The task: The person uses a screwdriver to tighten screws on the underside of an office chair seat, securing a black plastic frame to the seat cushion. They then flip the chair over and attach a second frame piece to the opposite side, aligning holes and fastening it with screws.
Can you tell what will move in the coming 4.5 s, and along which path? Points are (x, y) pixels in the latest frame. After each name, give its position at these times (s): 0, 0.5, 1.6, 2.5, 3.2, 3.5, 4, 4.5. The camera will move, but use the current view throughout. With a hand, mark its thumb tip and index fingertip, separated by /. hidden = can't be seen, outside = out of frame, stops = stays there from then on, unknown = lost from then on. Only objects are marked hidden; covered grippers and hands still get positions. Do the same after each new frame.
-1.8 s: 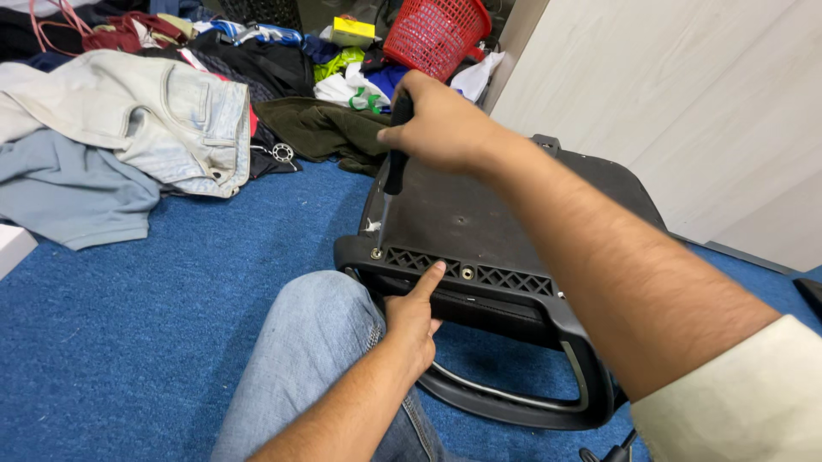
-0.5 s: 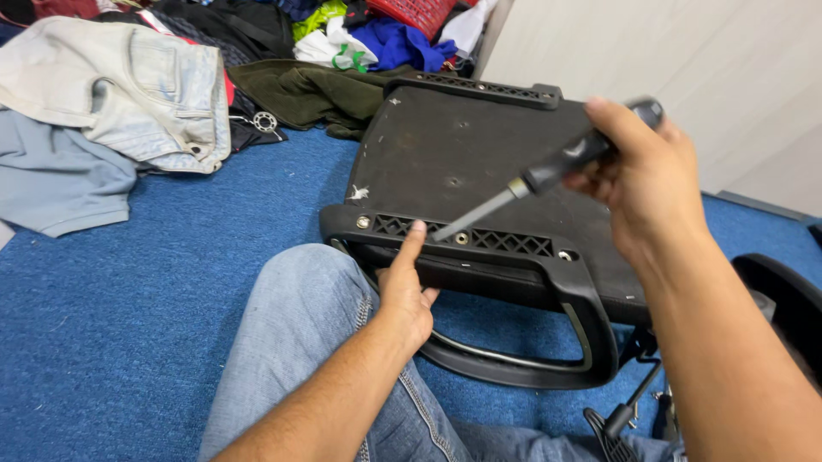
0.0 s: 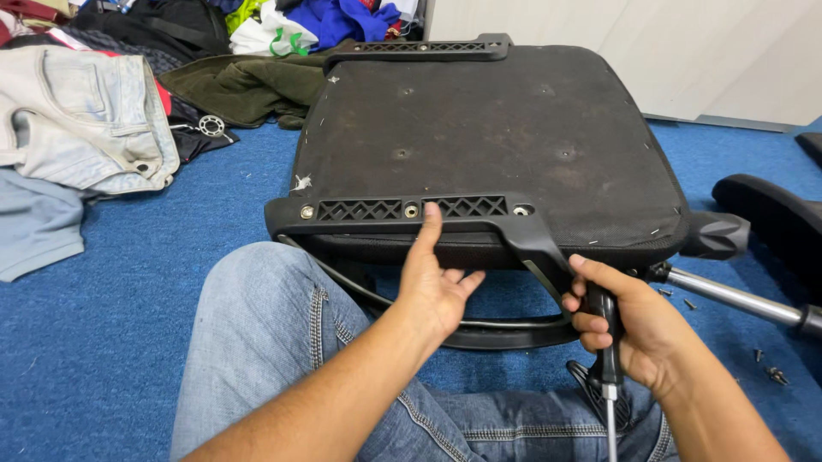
black-handled screwdriver: (608, 359) (616, 365) (602, 317) (757, 400) (729, 397) (694, 362) (702, 376) (691, 350)
black plastic armrest frame: (469, 221) (470, 225) (472, 224) (463, 230) (452, 226) (454, 228) (489, 224) (491, 219)
left hand: (433, 209)/(445, 235) (493, 201)/(499, 227) (495, 205)/(511, 218) (499, 209)/(505, 228) (494, 209)/(499, 238) (497, 208)/(501, 235) (569, 251)/(556, 304) (755, 369)/(706, 339)
right hand: (584, 257)/(587, 287) (562, 284)/(578, 286) (556, 284)/(571, 274) (714, 332)/(707, 338) (683, 348)/(690, 364) (661, 310)/(670, 330) (675, 339)/(679, 350) (691, 321)/(680, 330)

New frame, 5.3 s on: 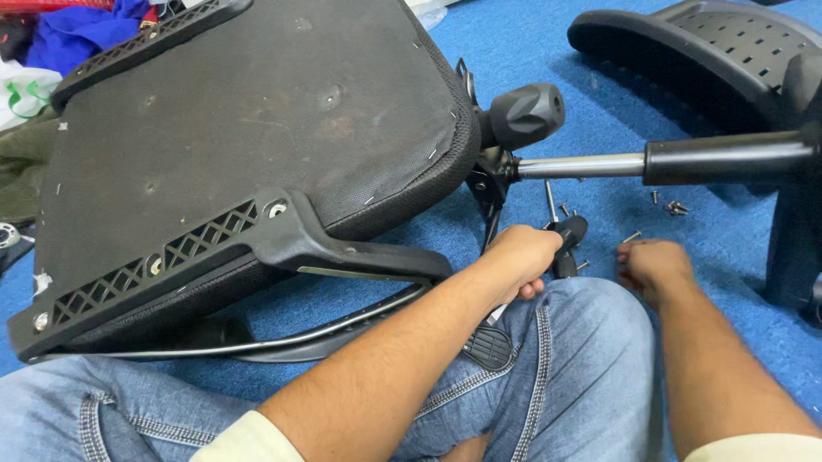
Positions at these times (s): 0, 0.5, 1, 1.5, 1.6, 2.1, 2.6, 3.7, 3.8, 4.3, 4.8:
black-handled screwdriver: (555, 244) (548, 240) (556, 233) (581, 221) (581, 221) (571, 226) (537, 242) (475, 252) (456, 256) (390, 298) (378, 326)
small metal screw: hidden hidden hidden hidden hidden hidden (582, 223) (532, 207) hidden hidden hidden
left hand: (552, 240)/(549, 262) (543, 252)/(544, 269) (551, 246)/(552, 263) (573, 235)/(573, 255) (571, 237)/(569, 258) (563, 242)/(560, 260) (528, 261)/(534, 269) (460, 279)/(470, 281) (440, 287)/(451, 282) (312, 267)/(339, 282) (218, 227)/(269, 224)
right hand: (625, 252)/(618, 252) (578, 222)/(583, 212) (605, 212)/(613, 210) (631, 205)/(659, 176) (632, 207)/(653, 179) (591, 227)/(601, 224) (591, 231)/(586, 226) (546, 210)/(539, 213) (516, 217)/(506, 213) (375, 207)/(385, 230) (332, 285)/(337, 239)

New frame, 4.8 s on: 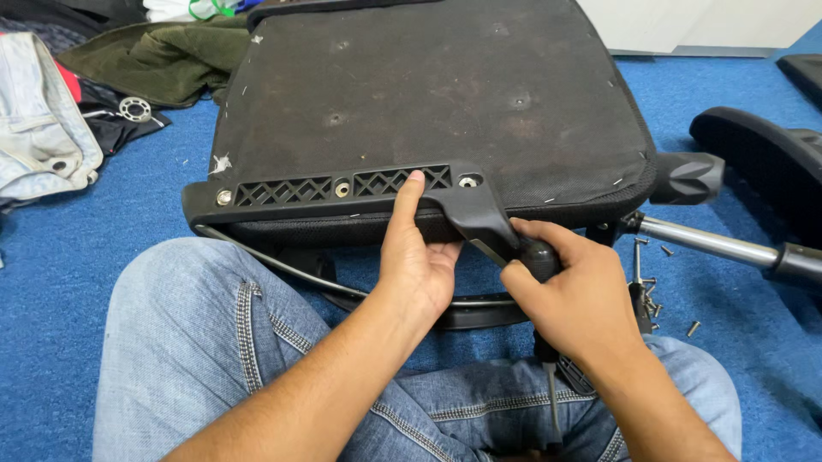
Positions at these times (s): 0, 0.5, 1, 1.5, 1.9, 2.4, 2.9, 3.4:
black-handled screwdriver: (545, 321) (546, 301) (531, 279) (526, 272) (522, 263) stops
left hand: (414, 176)/(431, 188) (416, 179)/(428, 185) (411, 178)/(427, 191) (401, 180)/(425, 197) (387, 189)/(421, 205) (401, 197)/(425, 206) (407, 192)/(426, 200) (399, 196)/(443, 211)
right hand: (514, 267)/(519, 225) (535, 258)/(523, 230) (516, 233)/(517, 221) (494, 241)/(510, 222) (491, 243)/(504, 215) (494, 244)/(507, 221) (498, 245)/(507, 224) (491, 242)/(501, 227)

